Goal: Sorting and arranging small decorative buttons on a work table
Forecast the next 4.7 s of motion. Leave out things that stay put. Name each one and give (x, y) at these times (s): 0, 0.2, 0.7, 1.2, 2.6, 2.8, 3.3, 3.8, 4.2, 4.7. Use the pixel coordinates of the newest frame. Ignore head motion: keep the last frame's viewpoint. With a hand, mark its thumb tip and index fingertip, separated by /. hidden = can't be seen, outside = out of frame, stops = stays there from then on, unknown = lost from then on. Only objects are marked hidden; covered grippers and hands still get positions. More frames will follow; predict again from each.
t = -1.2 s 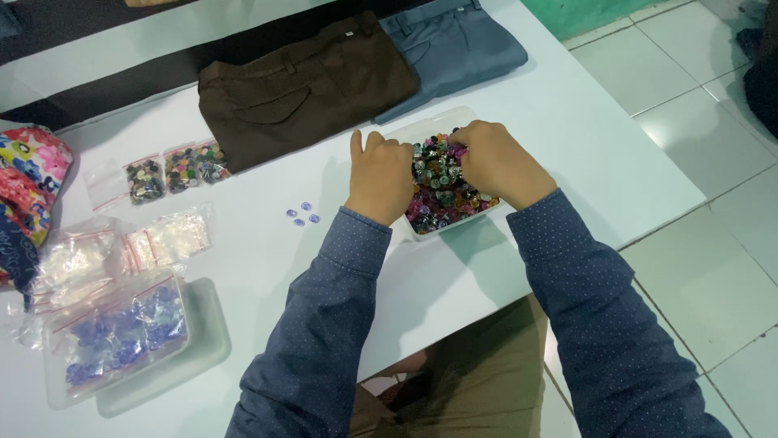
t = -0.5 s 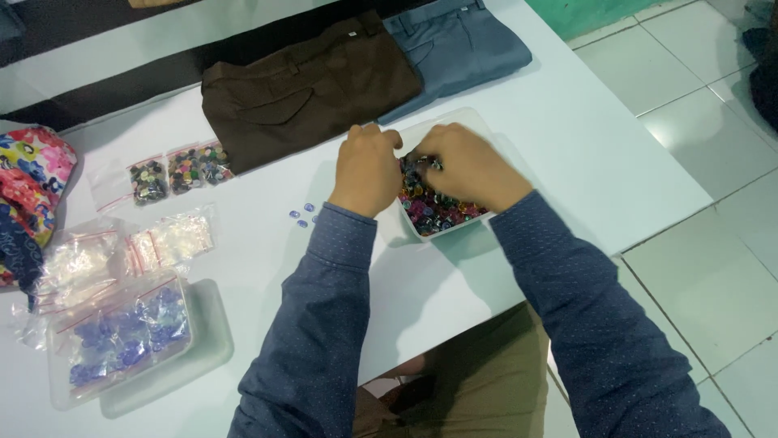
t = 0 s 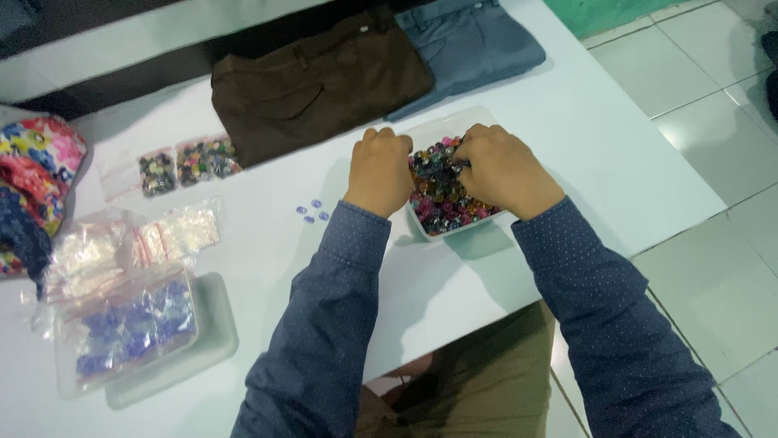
left hand: (397, 173)/(404, 156) (393, 172)/(404, 155) (389, 170)/(402, 157) (455, 160)/(453, 155) (438, 174)/(444, 173) (450, 173)/(452, 162) (458, 177)/(460, 166) (387, 211)/(388, 202) (300, 241)/(300, 233) (308, 240)/(308, 230)
right hand: (466, 172)/(461, 162) (470, 167)/(454, 156) (457, 155)/(451, 161) (455, 158)/(453, 124) (478, 171)/(460, 164) (474, 165)/(467, 138) (475, 178)/(470, 142) (412, 200)/(403, 188) (323, 237)/(317, 230) (320, 234)/(317, 227)

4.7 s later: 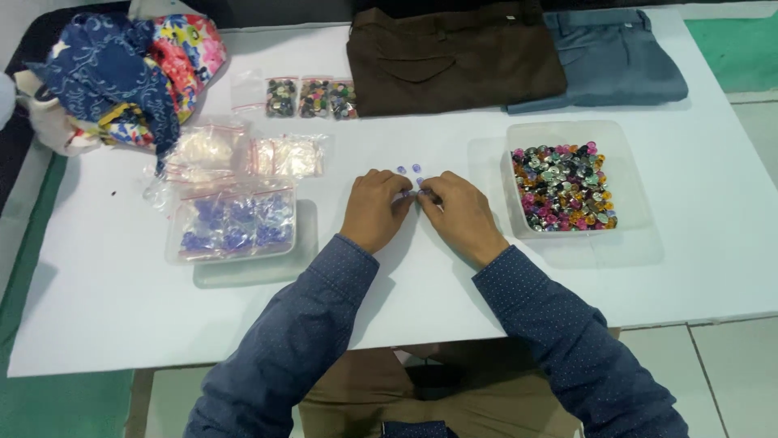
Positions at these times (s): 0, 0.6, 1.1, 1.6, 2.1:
left hand: (406, 200)/(408, 191) (390, 190)/(394, 183) (384, 177)/(388, 170) (398, 184)/(399, 176) (476, 198)/(490, 187)
right hand: (424, 196)/(422, 190) (430, 191)/(426, 186) (432, 175)/(426, 171) (433, 186)/(430, 177) (550, 196)/(546, 181)

